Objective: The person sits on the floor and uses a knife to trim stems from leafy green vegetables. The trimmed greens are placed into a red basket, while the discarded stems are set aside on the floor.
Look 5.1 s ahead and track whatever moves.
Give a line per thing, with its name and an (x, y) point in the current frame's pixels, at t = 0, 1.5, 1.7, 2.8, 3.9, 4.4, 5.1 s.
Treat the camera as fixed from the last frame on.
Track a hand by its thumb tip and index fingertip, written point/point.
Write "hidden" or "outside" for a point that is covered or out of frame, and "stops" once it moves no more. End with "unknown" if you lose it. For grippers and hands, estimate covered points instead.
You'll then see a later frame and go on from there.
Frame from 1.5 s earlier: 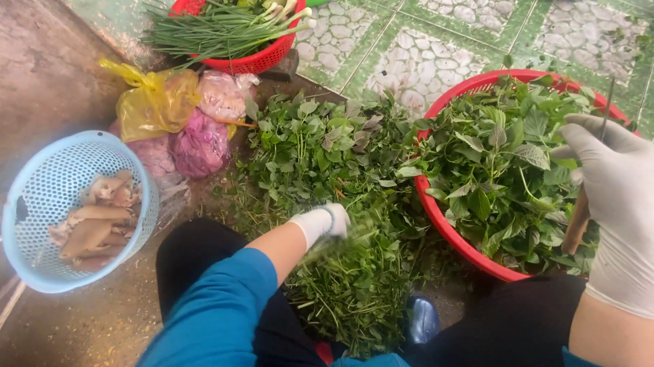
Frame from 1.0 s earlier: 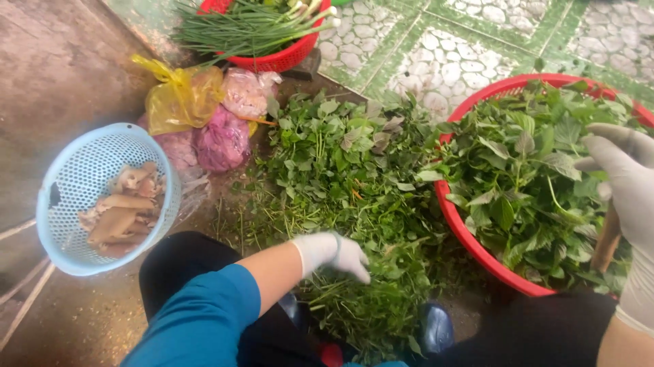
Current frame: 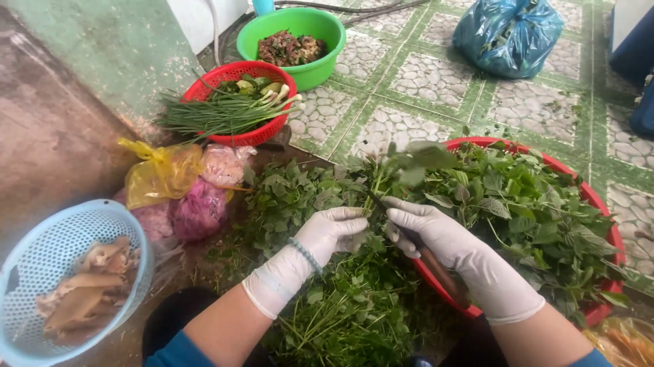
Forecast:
knife with wooden handle: (421, 250) (509, 231) (470, 252) (417, 268) hidden hidden (568, 285)
leafy green sprig: (376, 189) (392, 187) (406, 191) (383, 213) hidden hidden hidden
large bunch of leafy greens: (298, 196) (298, 196) (298, 196) (298, 196) (299, 182) (293, 168) (330, 253)
left hand: (368, 222)/(365, 215) (371, 203)/(372, 195) (378, 209)/(380, 201) (382, 222)/(378, 211) (293, 228)/(268, 191) (288, 207)/(272, 168) (305, 274)/(297, 259)
right hand: (387, 212)/(378, 201) (508, 178)/(491, 189) (454, 196)/(428, 205) (376, 244)/(386, 232) unknown

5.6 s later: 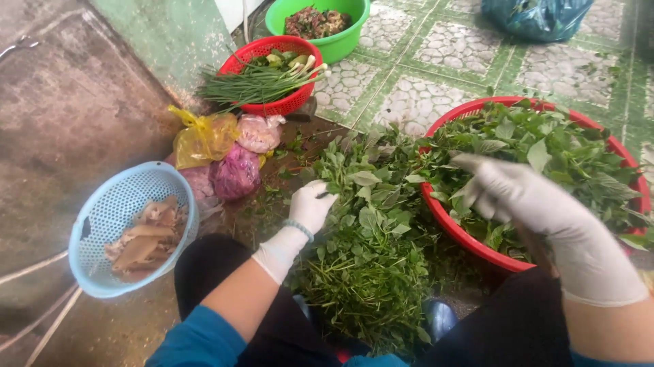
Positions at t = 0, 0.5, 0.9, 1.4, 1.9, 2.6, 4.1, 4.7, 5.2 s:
knife with wooden handle: (521, 226) (418, 231) (428, 210) (464, 220) (434, 237) (436, 233) (439, 227) (458, 214) (451, 235)
leafy green sprig: (345, 183) (357, 171) (375, 171) (373, 175) (386, 177) (382, 178) (384, 181) hidden hidden
left hand: (337, 195)/(328, 183) (354, 198)/(361, 191) (372, 200)/(370, 192) (364, 188)/(365, 175) (382, 188)/(378, 178) (376, 185)/(374, 180) (383, 190)/(382, 179) (372, 247)/(375, 235) (380, 199)/(384, 185)
right hand: (478, 166)/(454, 161) (375, 202)/(370, 181) (399, 157)/(405, 147) (441, 158)/(422, 174) (397, 186)/(400, 182) (401, 189)/(390, 183) (396, 195)/(398, 173) (427, 178)/(427, 177) (410, 190)/(407, 192)

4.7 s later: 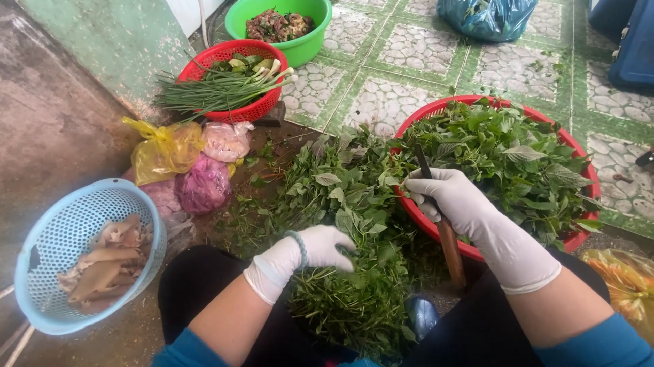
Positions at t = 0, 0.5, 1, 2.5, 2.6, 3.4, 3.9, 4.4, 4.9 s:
knife with wooden handle: (441, 219) (436, 240) (556, 184) (552, 162) (526, 148) (491, 159) (473, 165) (402, 210) (481, 170)
handful of leafy green stalks: hidden hidden (318, 187) (331, 154) (329, 149) (339, 151) (346, 150) (371, 140) (372, 162)
left hand: (358, 258)/(360, 245) (363, 208)/(365, 192) (301, 217)/(300, 220) (329, 196)/(328, 183) (327, 193)/(319, 181) (337, 188)/(322, 185) (353, 182)/(342, 174) (351, 184)/(358, 171) (352, 190)/(354, 179)
right hand: (408, 185)/(408, 183) (392, 198)/(389, 199) (535, 127)/(531, 130) (550, 105)/(527, 116) (527, 102)/(505, 104) (349, 201)/(345, 204) (474, 116)/(460, 137) (375, 173)/(374, 170) (473, 122)/(461, 144)

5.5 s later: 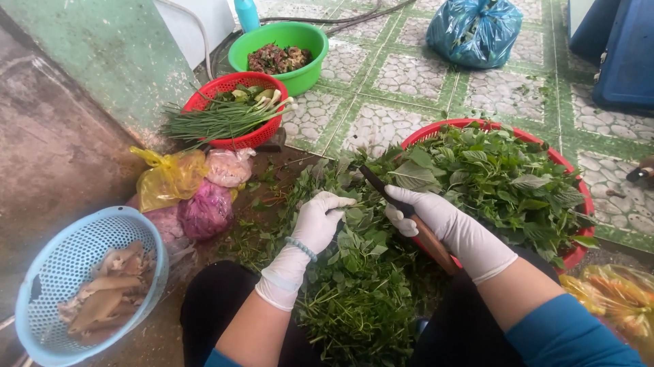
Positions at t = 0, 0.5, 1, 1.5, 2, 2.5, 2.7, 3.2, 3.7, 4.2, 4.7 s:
knife with wooden handle: (411, 216) (420, 227) (500, 199) (491, 203) (478, 209) (399, 234) (417, 238) (452, 208) (467, 217) (438, 212) (463, 219)
handful of leafy green stalks: (383, 186) (379, 224) hidden hidden hidden hidden hidden hidden hidden hidden hidden
leafy green sprig: hidden hidden hidden (320, 222) (337, 194) (346, 184) (359, 185) (397, 178) (386, 178) stops
left hand: (343, 213)/(353, 203) (365, 233)/(375, 226) (308, 250)/(306, 257) (312, 248)/(318, 250) (328, 217)/(323, 214) (343, 216)/(338, 210) (359, 214)/(356, 210) (392, 202)/(388, 198) (377, 202)/(373, 198) stops
right hand: (388, 189)/(392, 211) (394, 175)/(399, 185) (466, 163)/(472, 165) (473, 192)/(484, 190) (441, 155)/(432, 163) (366, 228)/(354, 199) (376, 207)/(371, 192) (443, 169)/(418, 188) (433, 160)/(436, 155) (414, 198)/(405, 172) (426, 171)/(429, 150)

